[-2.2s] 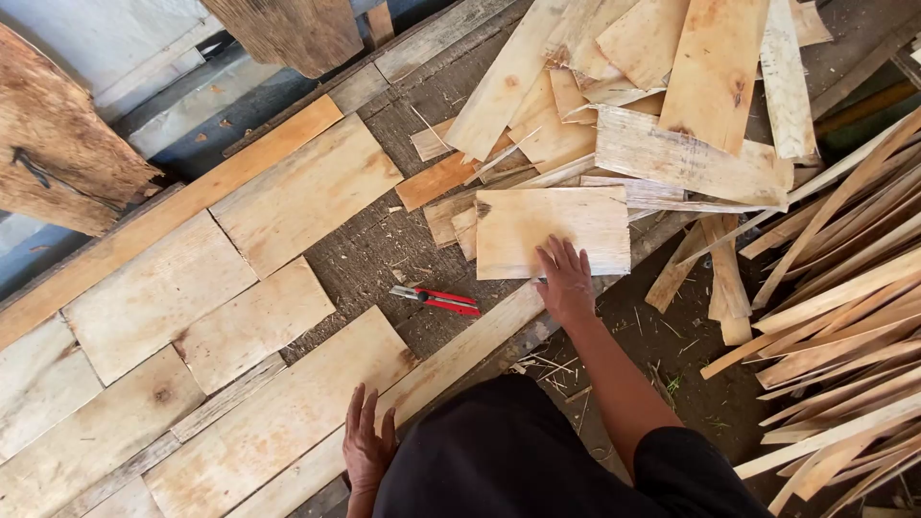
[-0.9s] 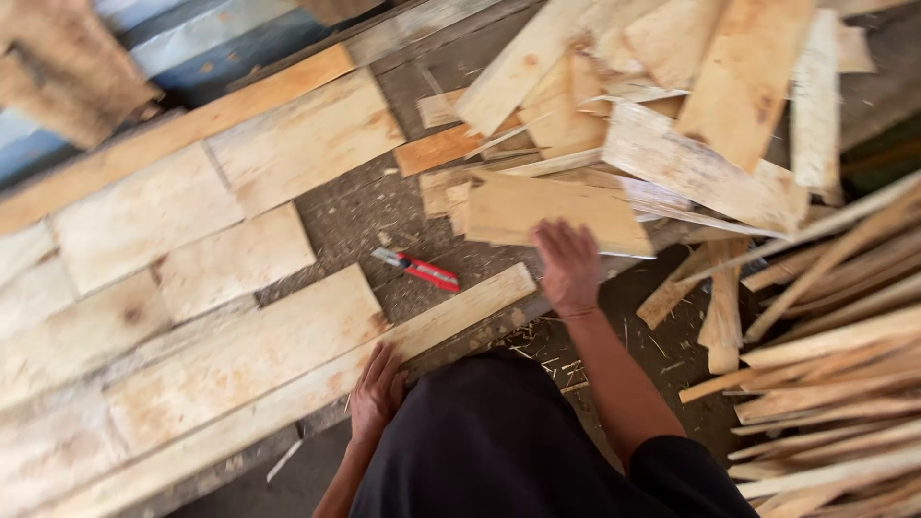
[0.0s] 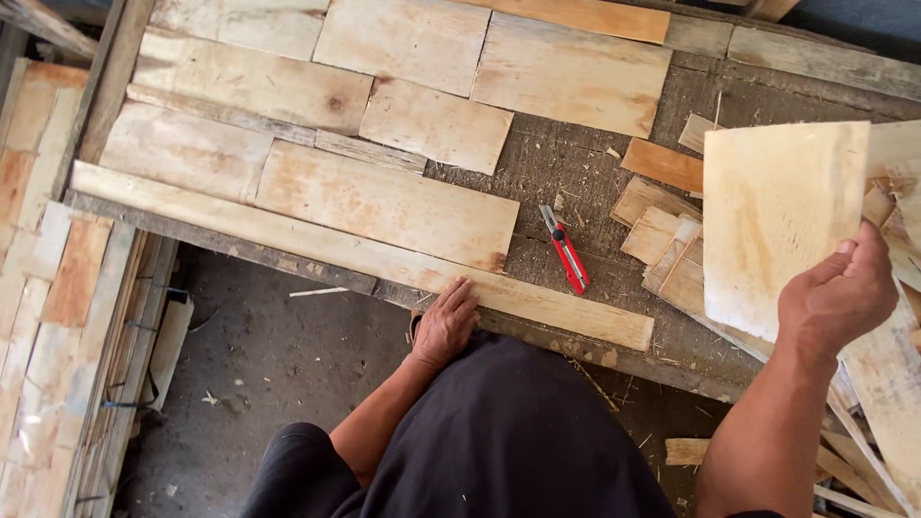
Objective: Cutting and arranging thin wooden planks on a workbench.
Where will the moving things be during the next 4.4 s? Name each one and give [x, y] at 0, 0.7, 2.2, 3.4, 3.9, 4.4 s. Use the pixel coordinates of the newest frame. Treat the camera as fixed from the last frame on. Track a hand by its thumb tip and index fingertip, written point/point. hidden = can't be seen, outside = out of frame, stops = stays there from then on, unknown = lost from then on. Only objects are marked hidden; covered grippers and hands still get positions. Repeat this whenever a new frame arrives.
short pale rectangular wood sheet: [783, 223] [773, 248] outside outside stops
bunch of tan and brown thin planks: hidden hidden [760, 320] [835, 310] outside outside
left hand: [476, 318]/[476, 299] [466, 307]/[461, 282] [547, 290]/[547, 264] [710, 216]/[701, 205] [664, 246]/[646, 256] [649, 269]/[629, 246]
right hand: [853, 248]/[857, 225] [798, 288]/[818, 280] outside [868, 354]/[888, 323] outside outside

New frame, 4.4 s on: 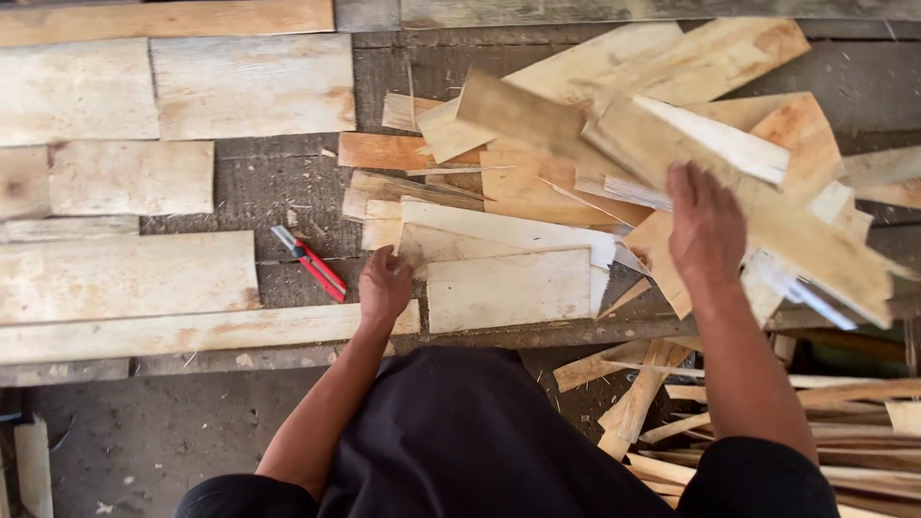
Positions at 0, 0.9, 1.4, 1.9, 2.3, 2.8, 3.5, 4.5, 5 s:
long plank with brown stains and a ragged end: [694, 69] [694, 69] [694, 69] [694, 69] [694, 69] [694, 69] [699, 76] [632, 124] [499, 179]
bunch of tan and brown thin planks: [669, 180] [558, 239] [564, 234] [575, 239] [538, 243] [549, 244] [557, 250] stops
left hand: [408, 265]/[391, 248] [412, 255]/[411, 245] [416, 261]/[422, 257] [329, 237]/[394, 240] [313, 236]/[323, 218] [367, 247]/[374, 241] [382, 245]/[351, 229] [382, 237]/[349, 227] [325, 204]/[376, 211]
right hand: [685, 196]/[679, 165] [544, 334]/[551, 259] [564, 282]/[544, 246] [598, 282]/[558, 252] [575, 294]/[543, 263] [538, 325]/[524, 254] [609, 150]/[589, 124] [553, 183]/[554, 175] [412, 287]/[393, 269]

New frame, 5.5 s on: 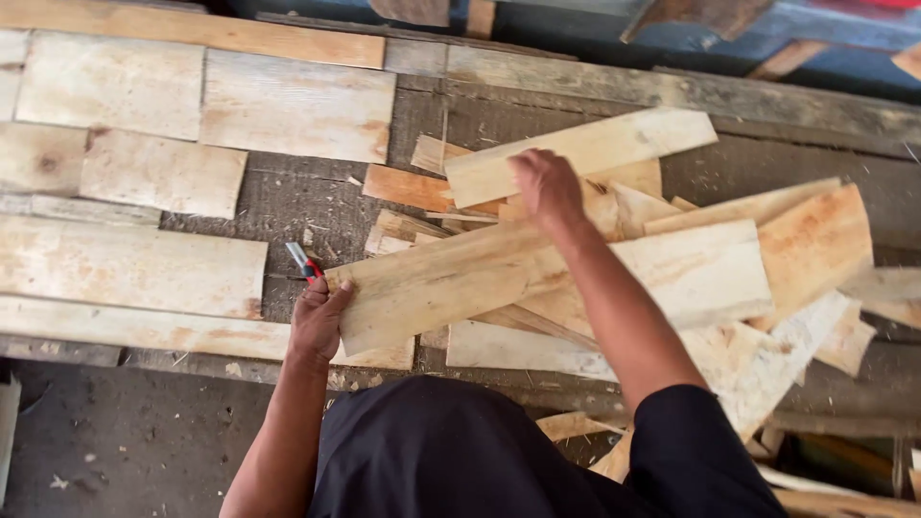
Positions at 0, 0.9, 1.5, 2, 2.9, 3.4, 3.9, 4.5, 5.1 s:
long pale plank with a round knot: [580, 155] [523, 156] [437, 237] [418, 194] [458, 245] [457, 255] [466, 253] [468, 242] [468, 242]
long plank with brown stains and a ragged end: [482, 270] [447, 255] [441, 264] [462, 247] [458, 274] [515, 233] stops
wide pale wood sheet with a brown corner stain: [296, 105] [296, 105] [296, 105] [296, 105] [296, 105] [296, 105] [296, 105] [296, 105] [274, 72]
left hand: [347, 283]/[351, 272] [297, 280]/[304, 271] [279, 277]/[290, 264] [306, 286]/[308, 274] [304, 268]/[295, 258] [320, 269]/[327, 275] [319, 266]/[318, 278] [231, 135]/[215, 120] [203, 109]/[196, 102]
right hand: [518, 177]/[509, 163] [491, 204]/[457, 130] [404, 285]/[367, 215] [375, 245]/[333, 171] [399, 281]/[384, 207] [403, 296]/[386, 222] [417, 184]/[421, 150] [376, 139]/[366, 100] [364, 147]/[359, 101]

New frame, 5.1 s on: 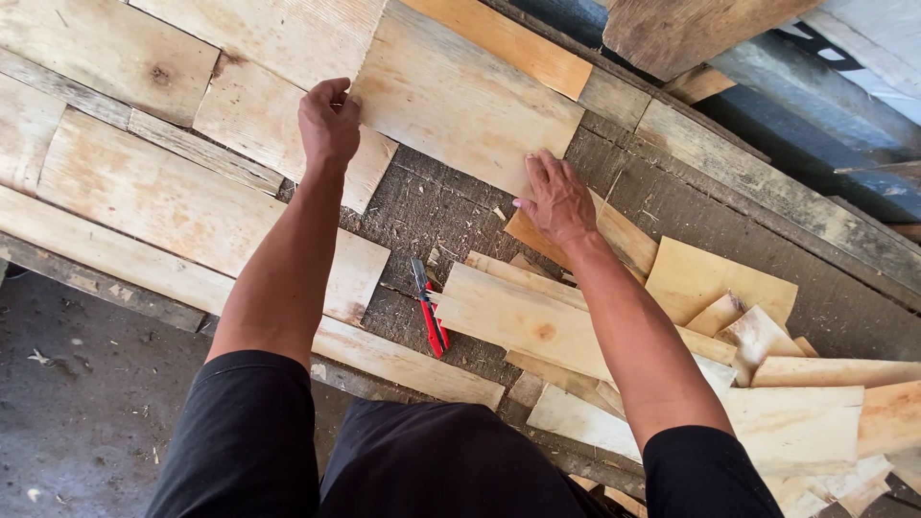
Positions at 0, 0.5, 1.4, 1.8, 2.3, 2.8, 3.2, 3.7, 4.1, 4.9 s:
red utility knife: [430, 308] [430, 308] [430, 308] [430, 308] [430, 308] [430, 308] [430, 308] [430, 308] [442, 310] [444, 321]
long pale plank with a round knot: [580, 338] [580, 338] [598, 389] [594, 377] [598, 364] [599, 362] [375, 281] [211, 429] [261, 453] [225, 373]
wide pale wood sheet with a brown corner stain: [466, 101] [452, 137] outside outside stops
left hand: [354, 96]/[346, 80] [317, 131]/[321, 112] [445, 357]/[441, 342] [442, 340]/[432, 324] [437, 348]/[434, 339] [422, 373]/[424, 361] [370, 394]/[368, 369] [153, 407]/[174, 396] [303, 413]/[292, 398] [294, 324]/[283, 315]
right hand: [516, 205]/[532, 153] [543, 250]/[573, 198] outside [752, 483]/[769, 474] [744, 448]/[750, 445] [748, 446]/[758, 441] [579, 404]/[587, 399] [478, 367]/[481, 366] [451, 353]/[444, 341] [454, 358]/[461, 339]

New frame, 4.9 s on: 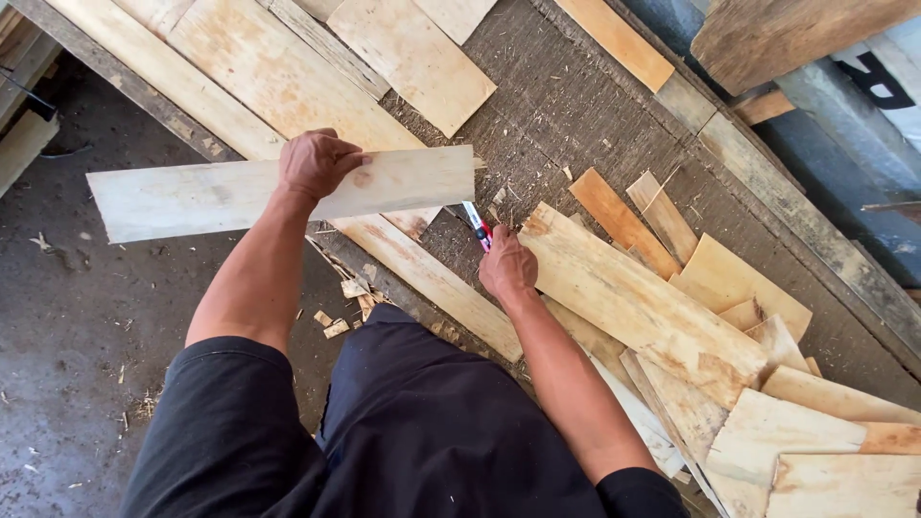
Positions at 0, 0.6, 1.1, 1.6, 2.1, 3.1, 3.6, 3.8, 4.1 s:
red utility knife: [481, 230] [502, 221] [495, 179] [492, 180] [489, 183] [492, 179] [490, 184] [492, 199] [516, 216]
long pale plank with a round knot: [283, 191] [308, 190] stops
left hand: [368, 160]/[358, 152] [377, 163]/[358, 144] [470, 206]/[477, 172] [479, 209]/[479, 168] [480, 204]/[479, 164] [476, 204]/[477, 168] [474, 200]/[476, 164] [472, 202]/[475, 165] [468, 213]/[470, 171]
right hand: [489, 253]/[501, 237] [496, 232]/[498, 221] [499, 205]/[505, 166] [495, 208]/[499, 173] [499, 216]/[497, 176] [498, 201]/[499, 168] [503, 206]/[499, 173] [508, 216]/[500, 182] [524, 237]/[527, 227]

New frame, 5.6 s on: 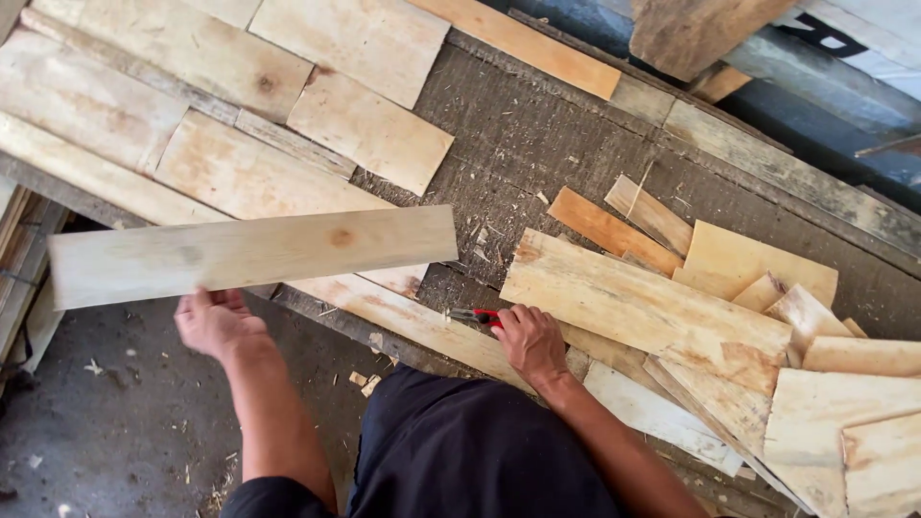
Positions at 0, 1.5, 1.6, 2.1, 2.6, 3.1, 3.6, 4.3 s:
red utility knife: [481, 317] [502, 323] stops
long pale plank with a round knot: [255, 252] [613, 134] [605, 129] [586, 123] [583, 118] stops
left hand: [192, 287]/[193, 289] [457, 64]/[445, 42] [463, 50]/[455, 22] [463, 46]/[465, 15] [456, 53]/[460, 16] [468, 75]/[462, 19] [473, 99]/[471, 20] [471, 101]/[471, 23]
right hand: [495, 331]/[503, 320] [558, 129]/[557, 126] [552, 128]/[550, 127] [546, 126]/[542, 126] [536, 122]/[534, 123] [533, 122]/[532, 123] [613, 137]/[613, 133] [676, 191]/[704, 183]

